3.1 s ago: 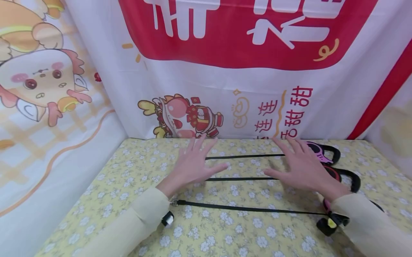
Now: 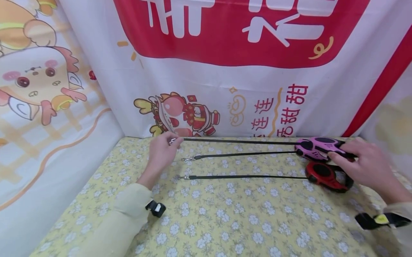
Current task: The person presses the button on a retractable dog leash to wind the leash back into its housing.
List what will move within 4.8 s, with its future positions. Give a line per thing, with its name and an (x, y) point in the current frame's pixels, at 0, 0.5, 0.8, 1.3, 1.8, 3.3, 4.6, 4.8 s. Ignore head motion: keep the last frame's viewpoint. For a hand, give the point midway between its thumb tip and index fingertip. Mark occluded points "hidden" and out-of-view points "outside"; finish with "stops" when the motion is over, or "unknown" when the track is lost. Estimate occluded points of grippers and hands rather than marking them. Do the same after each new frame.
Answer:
pink retractable dog leash: (318, 148) (317, 135) (316, 130) (319, 126) (319, 128) (316, 128) stops
left hand: (179, 139) (178, 129) (175, 127) (175, 125) (176, 125) (178, 126) stops
right hand: (328, 155) (318, 143) (320, 143) (324, 140) (324, 140) (321, 140) stops

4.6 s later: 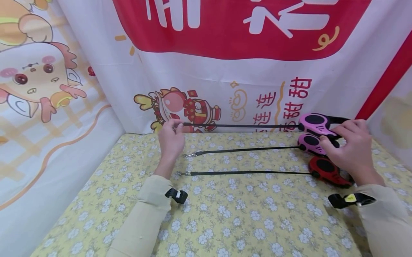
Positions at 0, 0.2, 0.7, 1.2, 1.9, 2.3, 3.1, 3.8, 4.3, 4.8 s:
pink retractable dog leash: (318, 124) (317, 124) (317, 124) (314, 124) (313, 128) (313, 131) (314, 129) (310, 132) (307, 133) (305, 133)
left hand: (180, 123) (181, 123) (181, 123) (182, 123) (184, 130) (184, 133) (187, 132) stops
right hand: (322, 135) (321, 136) (320, 136) (319, 135) (318, 140) (319, 144) (320, 142) (316, 144) (312, 146) (310, 146)

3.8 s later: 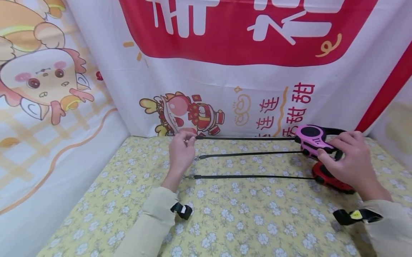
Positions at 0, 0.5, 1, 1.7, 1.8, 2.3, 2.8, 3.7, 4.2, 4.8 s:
pink retractable dog leash: (313, 136) (310, 137) (308, 137) (306, 137) (306, 137) (306, 137) (305, 137) (303, 138) stops
right hand: (319, 148) (315, 150) (313, 150) (312, 150) (311, 150) (311, 150) (310, 151) stops

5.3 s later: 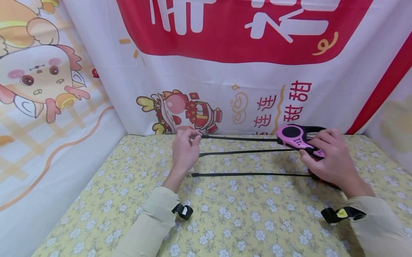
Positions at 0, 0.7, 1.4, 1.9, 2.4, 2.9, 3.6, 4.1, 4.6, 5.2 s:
left hand: (197, 136) (199, 136) (201, 137) (202, 137) (204, 138) stops

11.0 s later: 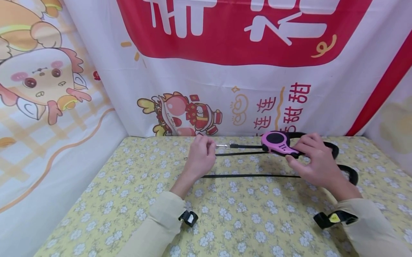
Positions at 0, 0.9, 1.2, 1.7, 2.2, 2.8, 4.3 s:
pink retractable dog leash: (279, 142) (277, 144) (277, 144) (276, 144) (272, 144) (271, 144) (268, 145)
left hand: (212, 145) (216, 147) (217, 146) (216, 147) (217, 147) (219, 147) (224, 149)
right hand: (286, 155) (285, 156) (284, 156) (282, 157) (280, 158) (279, 159) (275, 159)

